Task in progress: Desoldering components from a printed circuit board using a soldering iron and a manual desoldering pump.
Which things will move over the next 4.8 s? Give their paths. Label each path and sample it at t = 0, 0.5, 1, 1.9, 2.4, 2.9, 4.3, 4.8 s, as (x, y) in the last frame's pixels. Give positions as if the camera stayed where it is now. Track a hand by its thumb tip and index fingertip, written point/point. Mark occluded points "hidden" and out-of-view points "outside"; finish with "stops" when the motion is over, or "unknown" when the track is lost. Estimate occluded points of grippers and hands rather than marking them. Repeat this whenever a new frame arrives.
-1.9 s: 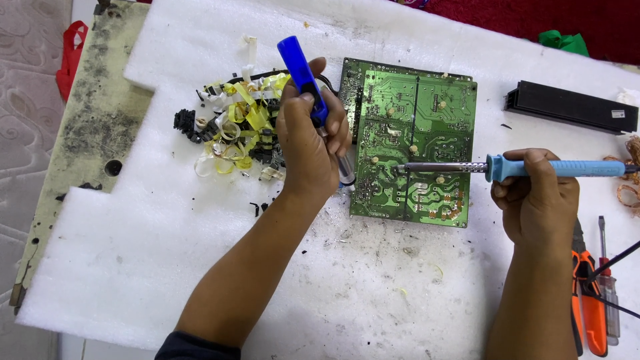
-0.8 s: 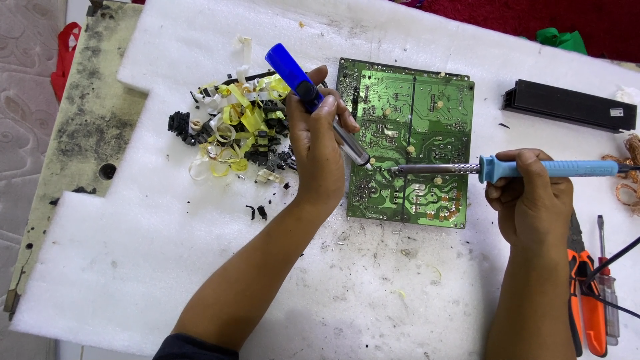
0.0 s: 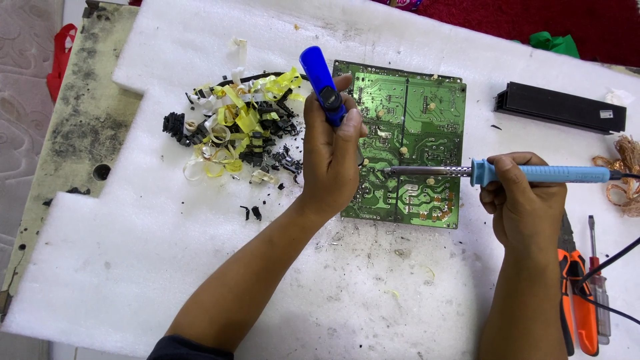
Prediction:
blue and silver desoldering pump: (335, 112) (343, 108) (347, 107) (346, 106) (326, 99) (320, 104) (329, 112) (334, 113)
left hand: (353, 116)/(348, 83) (358, 115)/(363, 87) (358, 116)/(361, 78) (355, 116)/(360, 78) (338, 100)/(344, 75) (332, 101)/(335, 77) (348, 112)/(345, 84) (352, 117)/(350, 88)
right hand: (498, 156)/(498, 165) (502, 154)/(495, 163) (502, 155)/(493, 163) (502, 154)/(493, 162) (494, 160)/(496, 169) (489, 160)/(491, 169) (490, 172)/(494, 176) (492, 172)/(493, 175)

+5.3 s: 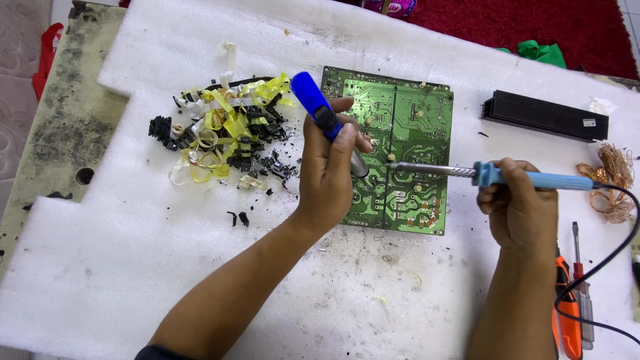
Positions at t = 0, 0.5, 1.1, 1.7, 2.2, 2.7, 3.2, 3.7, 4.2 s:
blue and silver desoldering pump: (330, 126) (276, 127) (283, 111) (285, 98) (281, 132) (299, 147) (283, 100) (309, 113) (321, 112)
light blue soldering iron: (490, 175) (493, 177) (484, 177) (480, 179) (446, 183) (435, 190) (479, 197) (492, 180) (475, 180)
left hand: (349, 131)/(352, 107) (242, 116)/(307, 149) (272, 87)/(289, 61) (296, 88)/(305, 82) (289, 124)/(294, 95) (314, 149)/(316, 113) (298, 99)/(297, 69) (324, 113)/(326, 90) (338, 112)/(338, 84)
right hand: (506, 161)/(499, 170) (513, 162)/(504, 170) (499, 163)/(490, 170) (498, 163)/(486, 170) (430, 204)/(450, 176) (400, 215)/(428, 190) (499, 218)/(493, 186) (530, 165)/(493, 170) (502, 162)/(476, 173)

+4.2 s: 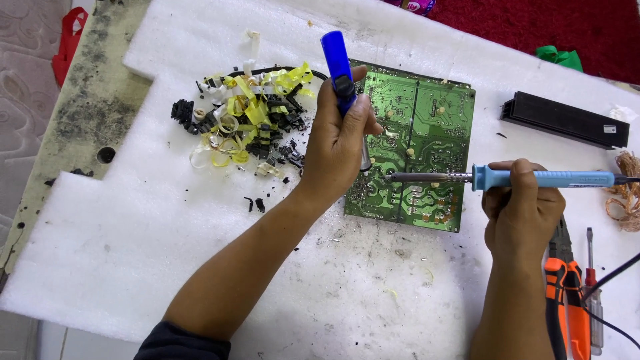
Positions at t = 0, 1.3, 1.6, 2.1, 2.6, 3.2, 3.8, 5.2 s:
blue and silver desoldering pump: (346, 100) (340, 99) (339, 98) (336, 100) (340, 101) (344, 102) (345, 104) (315, 115)
light blue soldering iron: (493, 178) (488, 177) (486, 177) (482, 178) (483, 180) (484, 182) (485, 184) (520, 176)
left hand: (363, 100)/(364, 73) (355, 98)/(360, 77) (355, 99)/(360, 78) (350, 98)/(357, 75) (353, 105)/(359, 76) (357, 107)/(362, 79) (362, 109)/(363, 78) (278, 115)/(347, 145)
right hand: (522, 161)/(494, 170) (511, 164)/(493, 170) (501, 165)/(493, 170) (496, 170)/(490, 171) (496, 173)/(489, 173) (496, 177)/(489, 175) (500, 178)/(492, 176) (550, 164)/(528, 168)

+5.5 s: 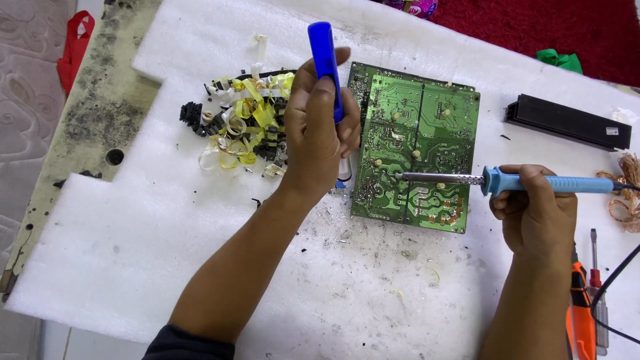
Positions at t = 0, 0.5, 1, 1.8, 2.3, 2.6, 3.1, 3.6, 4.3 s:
blue and silver desoldering pump: (333, 100) (329, 101) (331, 103) (344, 105) (350, 107) (352, 103) (358, 103) stops
light blue soldering iron: (500, 181) (490, 182) (489, 182) (489, 192) (488, 188) (501, 183) (490, 183) (489, 182) (490, 199)
left hand: (331, 83)/(349, 63) (320, 85)/(338, 61) (325, 83)/(354, 72) (353, 104)/(364, 80) (365, 112)/(371, 88) (369, 111)/(371, 80) (371, 111)/(377, 81) stops
right hand: (524, 168)/(505, 172) (511, 167)/(493, 171) (511, 167)/(494, 172) (501, 188)/(494, 184) (505, 176)/(495, 180) (523, 165)/(511, 178) (512, 162)/(508, 180) (511, 162)/(507, 180) (511, 183)/(520, 198)

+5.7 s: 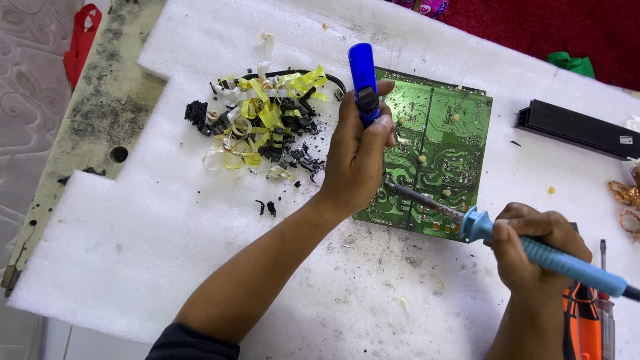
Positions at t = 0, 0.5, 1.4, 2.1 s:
light blue soldering iron: (488, 229) (499, 195) (498, 187) (502, 194)
right hand: (495, 220)/(509, 230) (507, 193)/(509, 190) (515, 176)/(513, 188) (512, 180)/(518, 192)

